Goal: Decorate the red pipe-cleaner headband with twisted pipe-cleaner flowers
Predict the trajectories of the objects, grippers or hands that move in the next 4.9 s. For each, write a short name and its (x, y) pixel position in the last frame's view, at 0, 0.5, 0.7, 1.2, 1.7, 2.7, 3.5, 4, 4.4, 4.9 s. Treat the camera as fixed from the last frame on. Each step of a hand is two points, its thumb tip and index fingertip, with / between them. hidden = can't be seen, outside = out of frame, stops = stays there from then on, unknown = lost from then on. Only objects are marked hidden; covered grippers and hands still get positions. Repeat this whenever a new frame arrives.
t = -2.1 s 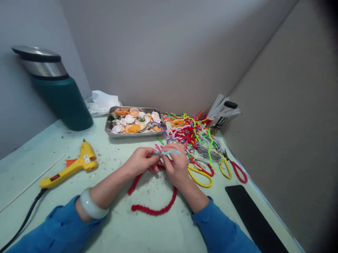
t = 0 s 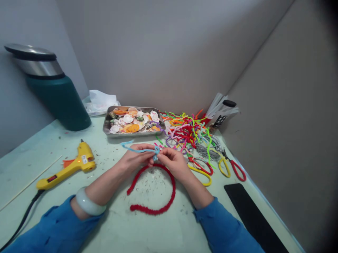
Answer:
light blue pipe cleaner: (154, 150) (150, 160) (152, 162) (161, 163) (161, 156) (151, 156) (153, 162) (165, 150) (164, 153) (164, 153)
left hand: (157, 152)/(158, 150) (160, 157)/(158, 159) (159, 158)/(158, 159) (159, 159)/(157, 160) (159, 156)/(157, 157) (160, 157)/(157, 157) (159, 159)/(156, 158) (156, 152)/(155, 153) stops
right hand: (158, 155)/(159, 159) (158, 159)/(161, 160) (158, 160)/(161, 160) (159, 158)/(162, 159) (161, 155)/(163, 158) (161, 156)/(156, 151) (156, 161)/(151, 157) (165, 150)/(163, 150) (162, 151)/(160, 153) (161, 152)/(159, 153)

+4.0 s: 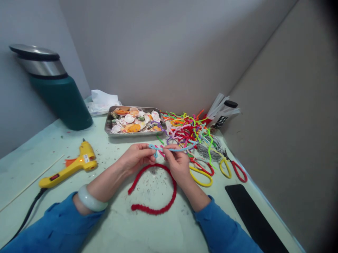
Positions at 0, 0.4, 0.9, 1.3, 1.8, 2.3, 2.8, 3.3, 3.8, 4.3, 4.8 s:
light blue pipe cleaner: (166, 150) (165, 153) (166, 153) (162, 150) (163, 149) (164, 151) (160, 155) (158, 151) stops
left hand: (157, 152)/(156, 153) (160, 154)/(159, 154) (158, 152)/(158, 152) (156, 149)/(156, 150) (155, 150)/(156, 151) (158, 153)/(157, 154) (158, 159)/(157, 161) (158, 153)/(156, 154) (159, 156)/(159, 155) (159, 154)/(159, 157) (159, 156)/(158, 158)
right hand: (166, 150)/(164, 150) (164, 151)/(161, 153) (162, 152)/(160, 153) (162, 151)/(162, 149) (165, 149)/(162, 150) (163, 153)/(165, 160) (159, 161)/(164, 167) (162, 154)/(162, 156) (161, 154)/(162, 155) (162, 152)/(163, 153) (160, 155)/(160, 155)

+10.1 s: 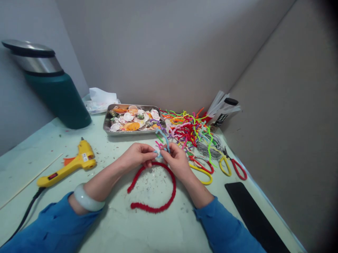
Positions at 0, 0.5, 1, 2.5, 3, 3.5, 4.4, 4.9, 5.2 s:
left hand: (160, 155)/(157, 157) (160, 152)/(155, 156) (160, 156)/(158, 157) (160, 153)/(157, 154) (159, 153)/(155, 153) (159, 151)/(155, 152) (160, 150)/(159, 148) (157, 153)/(160, 155) (159, 152)/(159, 154)

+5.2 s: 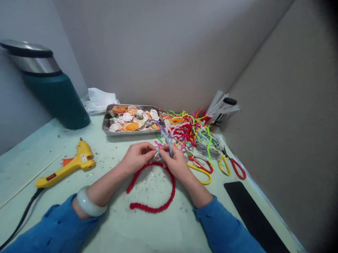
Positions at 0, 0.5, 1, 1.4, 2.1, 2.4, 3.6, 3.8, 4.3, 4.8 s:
light blue pipe cleaner: (167, 148) (166, 148) (164, 150) (164, 152) (163, 154) (163, 154) (165, 146) stops

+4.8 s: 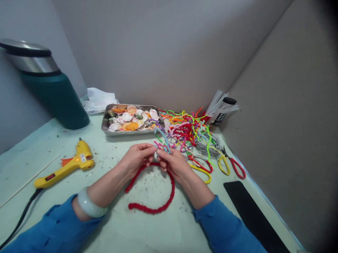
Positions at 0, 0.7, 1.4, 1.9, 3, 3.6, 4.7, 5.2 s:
left hand: (158, 149)/(157, 151) (160, 150)/(157, 154) (162, 154)/(156, 158) (159, 148)/(157, 154) (159, 147)/(157, 159) (161, 151)/(159, 159) (159, 152)/(157, 156) (158, 150)/(156, 150)

